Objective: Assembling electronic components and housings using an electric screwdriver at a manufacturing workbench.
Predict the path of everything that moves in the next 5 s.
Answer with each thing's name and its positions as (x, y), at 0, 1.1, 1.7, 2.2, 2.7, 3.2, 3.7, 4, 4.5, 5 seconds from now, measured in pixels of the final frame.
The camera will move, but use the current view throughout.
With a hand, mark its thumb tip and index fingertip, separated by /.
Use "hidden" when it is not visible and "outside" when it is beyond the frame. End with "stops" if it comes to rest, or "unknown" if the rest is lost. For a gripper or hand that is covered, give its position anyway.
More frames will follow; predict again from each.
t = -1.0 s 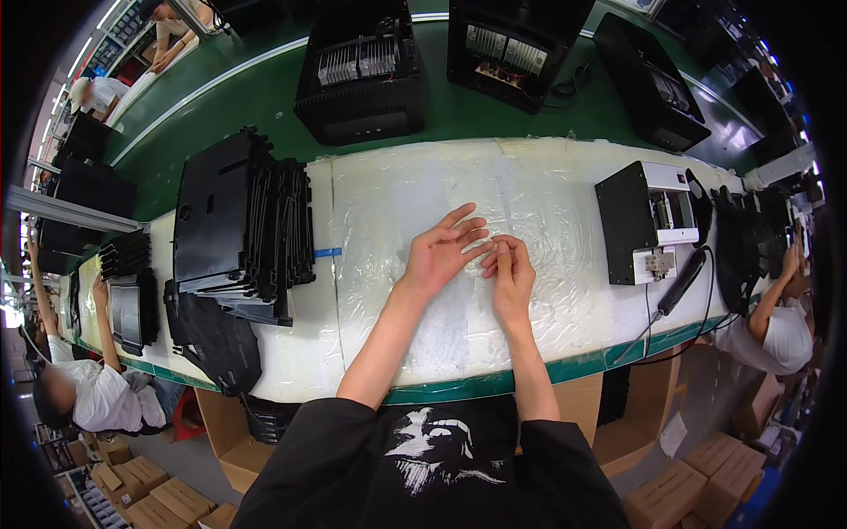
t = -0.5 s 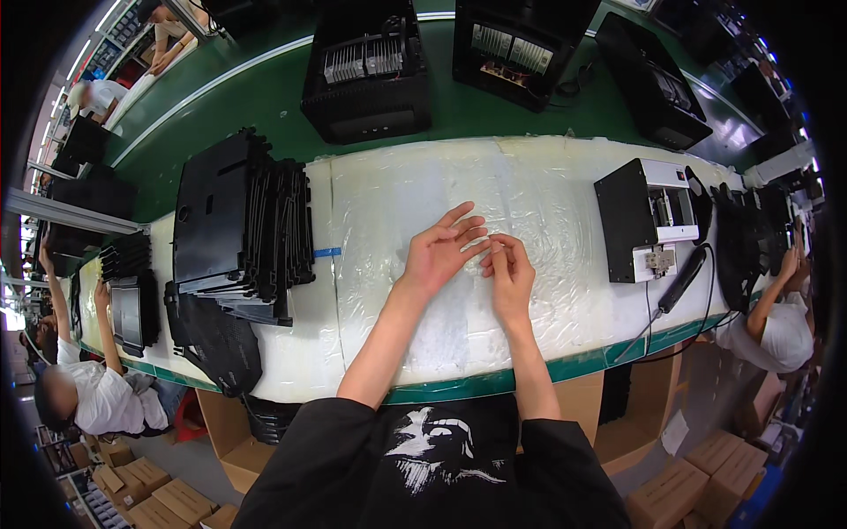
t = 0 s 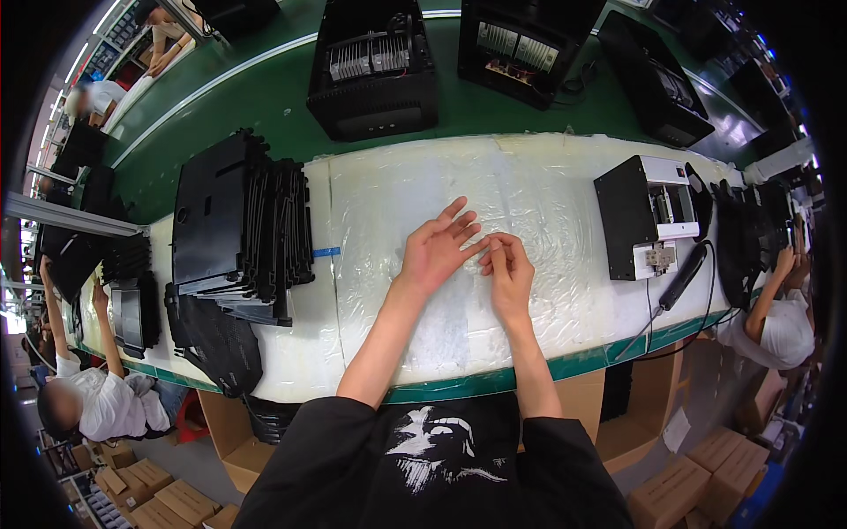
left hand: (445, 221)/(462, 202) (419, 354)/(436, 347) (434, 368)/(451, 360) (463, 355)/(470, 352) (472, 341)/(480, 345) (454, 329)/(482, 345) (426, 348)/(459, 354) (413, 344)/(451, 346) (410, 349)/(447, 349) (405, 353)/(444, 354)
right hand: (496, 242)/(488, 240) (442, 375)/(474, 377) (457, 379)/(503, 386) (474, 370)/(528, 385) (485, 360)/(537, 379) (467, 368)/(528, 390) (450, 372)/(525, 391) (456, 377)/(530, 386) (467, 383)/(533, 378) (469, 385)/(532, 376)

